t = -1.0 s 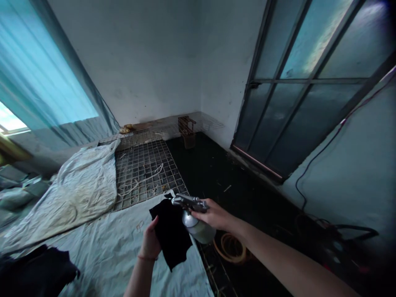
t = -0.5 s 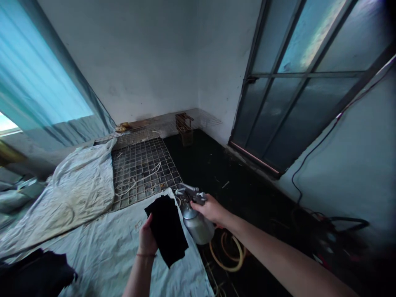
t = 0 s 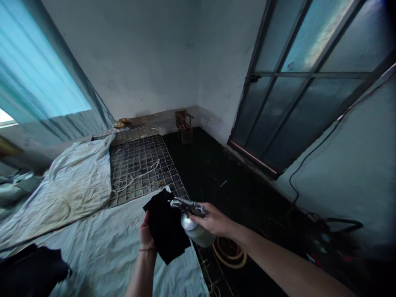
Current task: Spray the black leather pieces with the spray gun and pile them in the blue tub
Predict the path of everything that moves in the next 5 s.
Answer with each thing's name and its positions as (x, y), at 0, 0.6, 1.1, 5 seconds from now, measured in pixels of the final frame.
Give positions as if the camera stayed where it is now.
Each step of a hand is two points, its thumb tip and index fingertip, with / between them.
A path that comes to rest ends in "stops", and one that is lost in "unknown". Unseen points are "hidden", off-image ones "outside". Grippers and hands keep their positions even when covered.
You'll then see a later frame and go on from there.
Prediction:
silver spray gun: (194, 222) (190, 216) (194, 223) (156, 274)
left hand: (150, 211)/(161, 208) (156, 208)/(164, 200) (152, 211)/(158, 202) outside
right hand: (190, 212)/(189, 213) (187, 210)/(185, 211) (190, 217)/(188, 216) outside

